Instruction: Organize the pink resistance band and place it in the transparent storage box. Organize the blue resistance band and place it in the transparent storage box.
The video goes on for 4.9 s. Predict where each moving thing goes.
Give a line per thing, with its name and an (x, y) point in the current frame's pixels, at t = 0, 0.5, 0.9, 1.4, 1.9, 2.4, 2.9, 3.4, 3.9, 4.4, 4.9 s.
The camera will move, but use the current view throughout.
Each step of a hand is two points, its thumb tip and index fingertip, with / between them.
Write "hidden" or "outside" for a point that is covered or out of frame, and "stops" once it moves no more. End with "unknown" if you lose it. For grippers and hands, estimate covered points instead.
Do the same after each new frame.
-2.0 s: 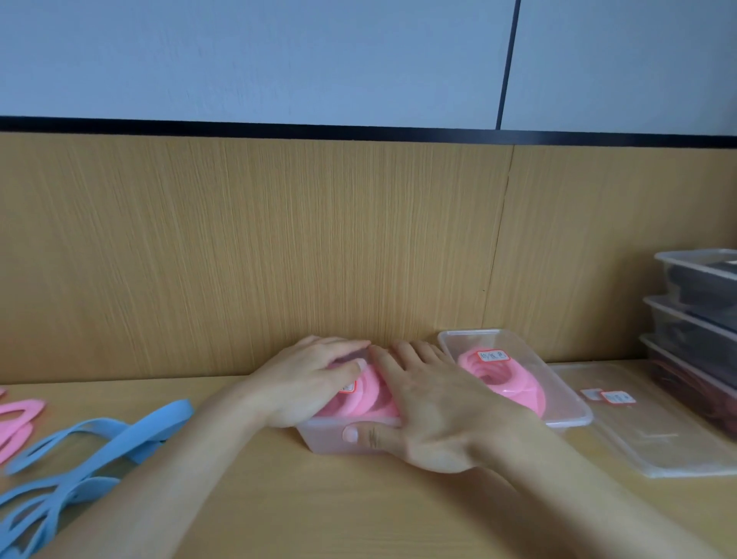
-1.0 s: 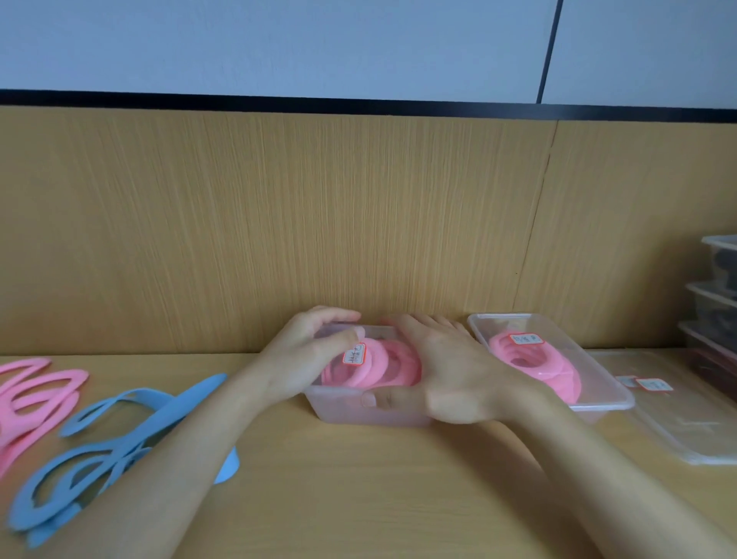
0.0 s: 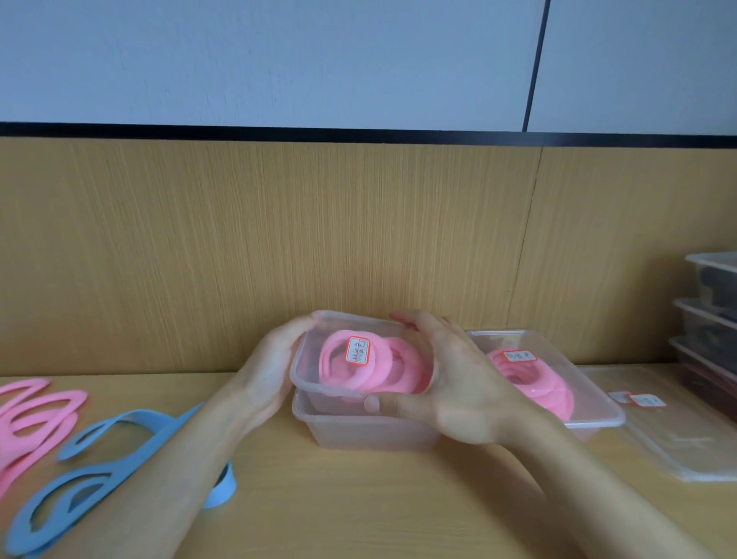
clear lidded box of pink bands: (368, 364) (385, 338) (435, 316) (495, 336) (522, 356) (509, 333) stops
blue resistance band: (136, 459) (136, 459) (136, 459) (136, 459) (136, 459) (136, 459) (136, 459) (136, 459) (136, 459) (156, 449) (184, 429)
frosted clear plastic box: (366, 426) (371, 407) (389, 394) (391, 439) stops
left hand: (320, 315)/(348, 331) (317, 309)/(356, 329) (327, 363)/(353, 349) (318, 366)/(348, 349) (321, 365)/(351, 350) (332, 363)/(355, 350) (310, 336)/(331, 327) (13, 485)/(58, 458) outside/(63, 517) (69, 557)/(75, 523) (74, 411)/(106, 404)
right hand: (369, 414)/(386, 312) (380, 388)/(403, 303) (426, 350)/(456, 285) (468, 344)/(520, 312) (521, 304)/(541, 300) (507, 293)/(505, 283) (346, 400)/(357, 393) (304, 457)/(300, 437) (113, 554)/(97, 518) (133, 481)/(135, 496) (172, 412)/(166, 433)

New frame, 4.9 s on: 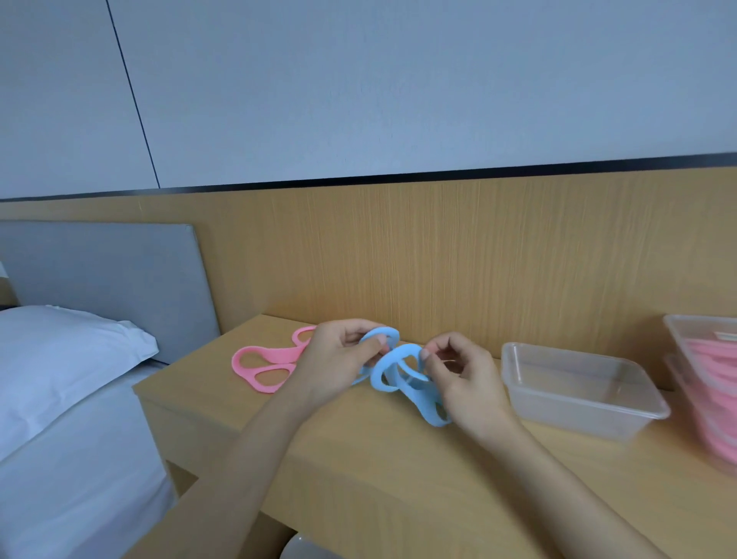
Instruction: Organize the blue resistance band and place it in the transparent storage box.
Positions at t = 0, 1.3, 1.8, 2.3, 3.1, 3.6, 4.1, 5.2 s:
blue resistance band: (405, 375) (478, 298) (433, 369) (414, 394) (410, 386) (423, 338) (470, 277) (620, 248)
blue resistance band: (371, 361) (371, 361) (371, 361) (371, 361) (421, 418) (401, 377) (448, 310) (588, 248)
left hand: (379, 339)/(393, 339) (467, 216)/(489, 219) (378, 333)/(399, 324) (365, 403)/(379, 396) (412, 430)/(415, 432) (438, 279)/(438, 295) (483, 154)/(477, 166) (524, 400)/(551, 406)
right hand: (423, 352)/(423, 362) (521, 227)/(511, 239) (489, 326)/(467, 322) (466, 401)/(449, 414) (443, 410)/(444, 409) (467, 295)/(463, 304) (513, 137)/(501, 160) outside

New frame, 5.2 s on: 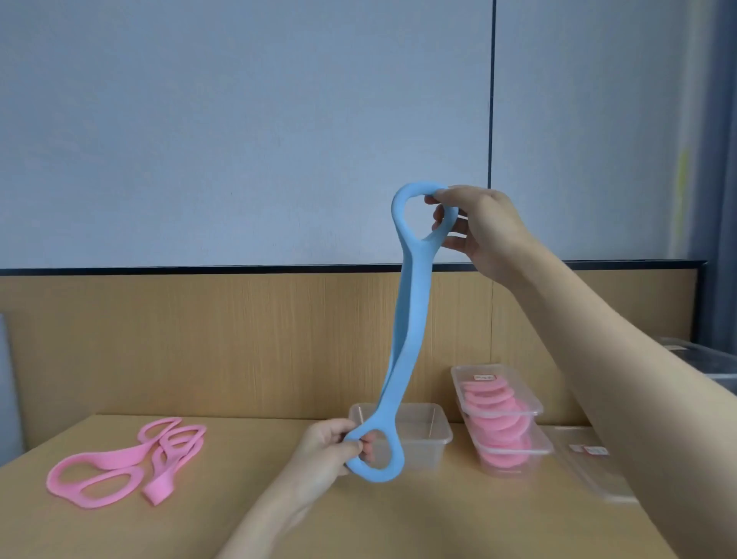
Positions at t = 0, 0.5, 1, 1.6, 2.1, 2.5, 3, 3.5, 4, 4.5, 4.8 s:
blue resistance band: (415, 323) (419, 325) (421, 358) (385, 383) (394, 398) (399, 399) (388, 391) (387, 385) (389, 389) (391, 395) (392, 420)
blue resistance band: (402, 323) (405, 320) (408, 359) (368, 384) (375, 404) (391, 410) (382, 400) (380, 388) (383, 394) (389, 400) (390, 425)
left hand: (356, 447)/(374, 448) (334, 384)/(348, 375) (343, 358)/(356, 346) (370, 331)/(363, 312) (371, 372)/(370, 339) (403, 417)/(392, 399) (388, 426)/(387, 415) (373, 417)/(379, 388) (366, 418)/(380, 391) (378, 395)/(379, 369) (388, 417)/(389, 410)
right hand: (440, 198)/(426, 205) (448, 192)/(432, 200) (424, 245)/(411, 256) (401, 317)/(386, 318) (387, 331)/(372, 333) (389, 332)/(383, 329) (395, 339)/(396, 340) (408, 385)/(398, 383) (406, 394)/(407, 381) (407, 396)/(413, 384) (411, 424)/(416, 418)

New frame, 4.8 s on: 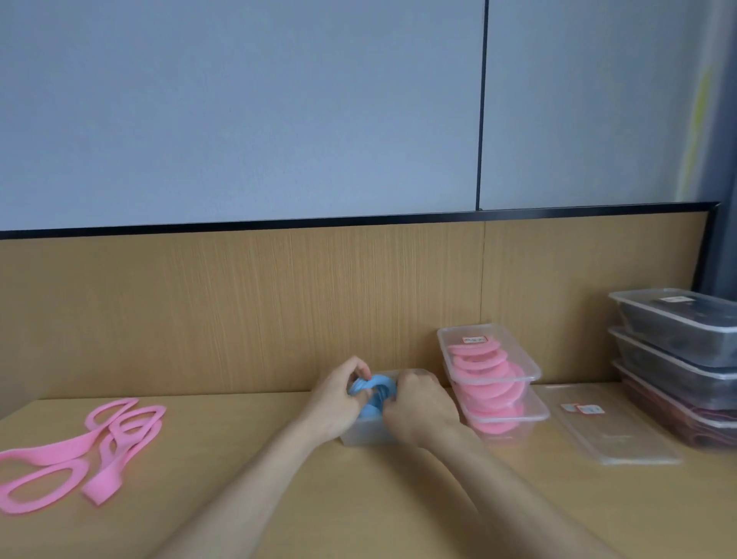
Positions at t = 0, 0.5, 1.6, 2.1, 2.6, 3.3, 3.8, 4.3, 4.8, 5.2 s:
blue resistance band: (372, 394) (374, 402) (394, 426) (386, 428) (363, 436) (323, 429) stops
blue resistance band: (371, 398) (378, 408) (385, 423) (384, 424) (379, 432) hidden hidden hidden hidden hidden
frosted clear plastic box: (374, 417) (374, 417) (374, 417) (374, 417) (367, 442) (315, 450) (317, 448) (328, 437) (318, 425) (305, 412)
clear lid with label: (601, 422) (601, 422) (588, 414) (583, 357) (430, 360) (353, 418) (351, 416) (348, 412) (335, 404) (323, 400)
left hand: (368, 389)/(370, 382) (360, 401)/(370, 396) (362, 410)/(377, 405) (360, 411)/(375, 406) (354, 408)/(370, 408) (299, 385)/(345, 403) (317, 411)/(327, 382) (312, 416)/(325, 379) (301, 410)/(309, 378) (301, 406)/(300, 378)
right hand: (394, 395)/(400, 388) (421, 405)/(415, 404) (566, 422)/(628, 421) (566, 384)/(613, 379) (427, 405)/(456, 358) (362, 449)/(373, 411) (360, 446)/(371, 406) (349, 427)/(363, 384) (336, 432)/(349, 382) (324, 434)/(337, 376)

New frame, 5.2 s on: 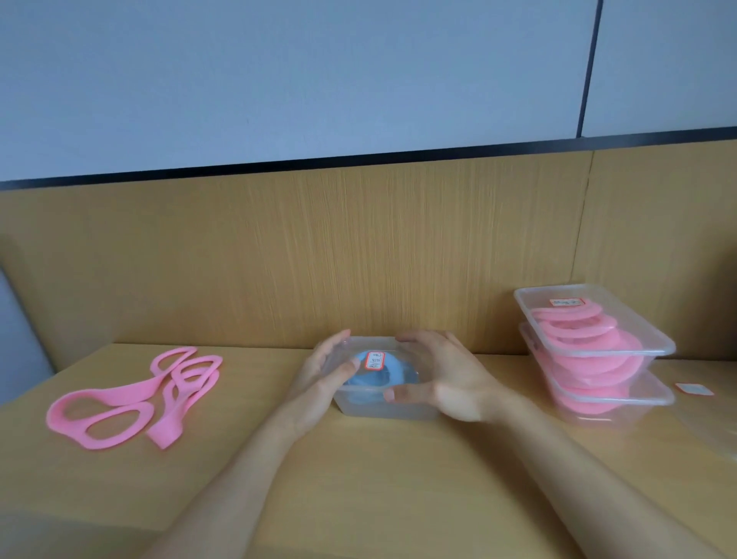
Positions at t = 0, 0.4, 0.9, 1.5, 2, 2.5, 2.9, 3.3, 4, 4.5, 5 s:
blue resistance band: (378, 373) (378, 373) (378, 373) (381, 369) (397, 312) (404, 335) (417, 343) (415, 364) (470, 346) (491, 346) (501, 358)
frosted clear plastic box: (382, 384) (384, 383) (385, 389) (385, 372) (410, 326) (405, 343) (418, 357) (423, 378) (471, 365) (501, 365) (493, 358)
clear lid with label: (382, 362) (384, 359) (384, 366) (387, 360) (413, 306) (407, 326) (422, 336) (422, 359) (470, 346) (497, 346) (499, 347)
transparent plastic box: hidden hidden hidden (384, 409) (377, 379) (331, 355) (319, 344) (314, 345) (354, 356) (365, 362) (377, 367)
left hand: (357, 366)/(355, 336) (359, 353)/(350, 325) (372, 370)/(350, 329) (373, 402)/(350, 328) (375, 402)/(362, 360) (334, 372)/(312, 345) (311, 368)/(285, 332) (310, 362)/(283, 330) (349, 378)/(314, 332) (356, 384)/(321, 331) (367, 396)/(330, 335)
right hand: (386, 399)/(396, 336) (388, 395)/(401, 330) (383, 399)/(396, 336) (393, 393)/(404, 331) (419, 347)/(432, 302) (407, 360)/(432, 313) (418, 348)/(448, 338) (430, 353)/(457, 349) (432, 388)/(437, 367) (446, 379)/(457, 361) (454, 376)/(472, 350)

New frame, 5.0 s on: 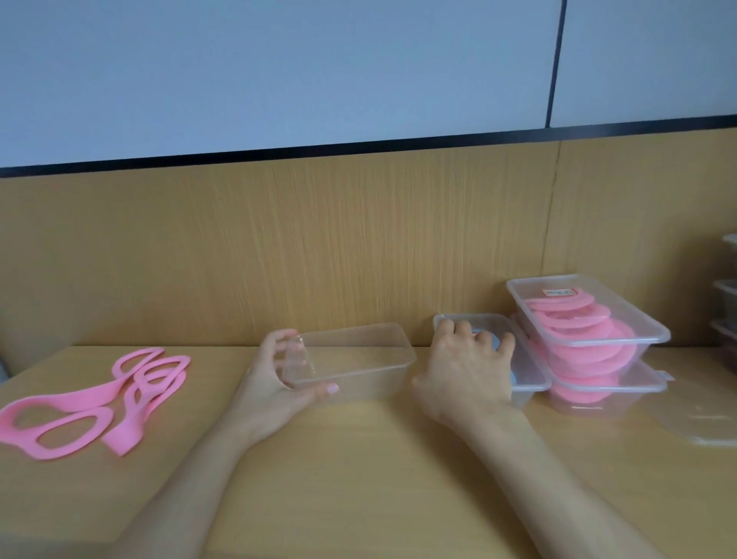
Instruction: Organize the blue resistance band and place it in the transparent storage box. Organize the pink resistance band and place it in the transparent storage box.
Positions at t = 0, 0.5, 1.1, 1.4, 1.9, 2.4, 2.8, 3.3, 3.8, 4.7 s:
pink resistance band: (74, 402) (74, 402) (74, 402) (74, 402) (91, 409) (102, 385) (103, 402) (113, 409) (81, 380) (104, 323)
pink resistance band: (145, 402) (145, 402) (145, 402) (145, 402) (145, 402) (145, 402) (136, 404) (137, 405) (87, 391) (103, 285)
left hand: (337, 393)/(301, 331) (323, 399)/(292, 321) (149, 412)/(169, 412) (87, 356)/(113, 348) (156, 354)/(139, 368) (129, 341)/(115, 350) (183, 360)/(153, 369) (178, 369)/(157, 367) (145, 327)/(135, 339) (191, 196)/(202, 207)
right hand: (426, 369)/(445, 343) (355, 419)/(338, 375) (255, 462)/(239, 437) (177, 431)/(166, 412) (193, 412)/(175, 397) (197, 409)/(178, 394) (197, 411)/(179, 397) (201, 411)/(183, 396) (203, 414)/(183, 401) (237, 169)/(228, 191)

